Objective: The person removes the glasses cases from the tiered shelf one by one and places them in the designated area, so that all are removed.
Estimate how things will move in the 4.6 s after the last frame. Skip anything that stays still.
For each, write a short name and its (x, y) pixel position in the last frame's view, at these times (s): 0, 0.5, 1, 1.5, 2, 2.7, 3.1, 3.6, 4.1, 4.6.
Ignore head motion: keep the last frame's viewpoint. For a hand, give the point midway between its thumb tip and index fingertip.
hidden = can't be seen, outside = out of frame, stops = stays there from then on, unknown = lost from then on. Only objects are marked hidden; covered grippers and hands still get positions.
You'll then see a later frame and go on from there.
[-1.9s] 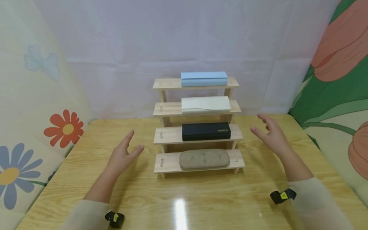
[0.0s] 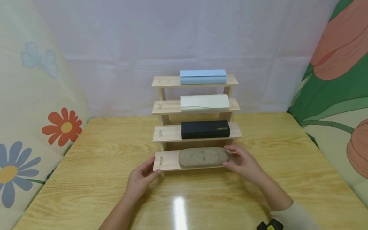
beige oval glasses case: (204, 157) (204, 157) (204, 157) (204, 157) (207, 156) (226, 150) (244, 142) (267, 134) (274, 136) (275, 142)
right hand: (211, 155) (203, 155) (195, 155) (195, 156) (199, 155) (219, 149) (237, 142) (260, 134) (266, 137) (267, 142)

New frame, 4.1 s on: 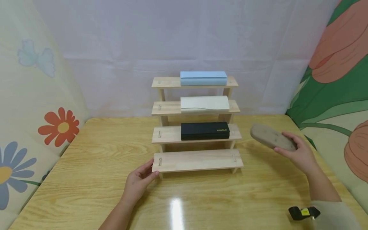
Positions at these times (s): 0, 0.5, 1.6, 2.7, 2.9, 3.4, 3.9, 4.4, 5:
right hand: (265, 138) (266, 143) (265, 143) (273, 146) (273, 142) (273, 138) (274, 136) (274, 134) (266, 129)

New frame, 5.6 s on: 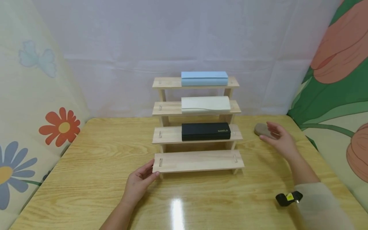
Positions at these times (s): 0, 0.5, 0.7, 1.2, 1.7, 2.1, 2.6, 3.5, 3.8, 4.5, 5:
black rectangular glasses case: (206, 132) (206, 132) (206, 132) (206, 132) (206, 132) (206, 132) (206, 131) (207, 132) (210, 131) (221, 128) (230, 128)
right hand: (250, 128) (234, 128) (227, 129) (215, 129) (206, 129) (200, 130) (197, 131) (198, 132) (201, 131) (212, 129) (222, 129)

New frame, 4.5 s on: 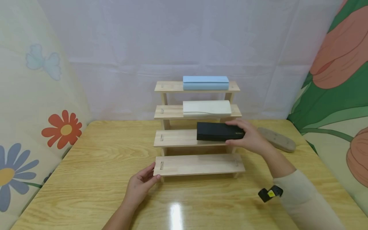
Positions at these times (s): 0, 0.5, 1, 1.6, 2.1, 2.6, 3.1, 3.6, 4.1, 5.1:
black rectangular glasses case: (221, 132) (231, 131) (242, 131) (257, 131) (268, 132) (274, 137) (278, 142) (277, 146) (276, 148) (274, 149)
right hand: (213, 132) (223, 132) (235, 132) (248, 132) (259, 134) (265, 137) (268, 143) (267, 148) (267, 149) (264, 150)

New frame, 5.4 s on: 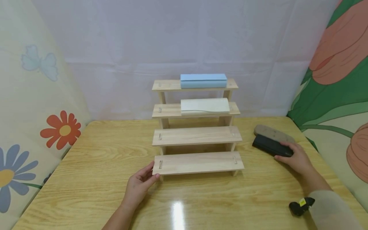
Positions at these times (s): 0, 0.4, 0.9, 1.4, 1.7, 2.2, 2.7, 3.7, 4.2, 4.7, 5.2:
beige oval glasses case: (274, 135) (274, 135) (274, 135) (274, 135) (274, 133) (272, 130) (265, 128) stops
black rectangular glasses case: (274, 146) (274, 147) (277, 147) (278, 147) (278, 145) (277, 142) (276, 140) (267, 142) stops
right hand: (264, 149) (264, 149) (272, 150) (275, 148) (275, 146) (275, 142) (275, 140) (271, 131) (260, 122) (245, 114) (230, 109)

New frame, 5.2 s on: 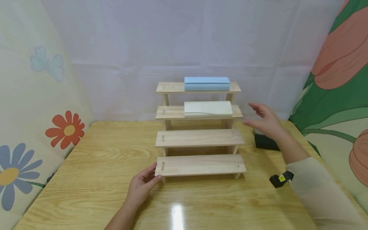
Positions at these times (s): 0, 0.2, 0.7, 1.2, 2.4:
right hand: (233, 112) (228, 110) (217, 107) (210, 108) (200, 109)

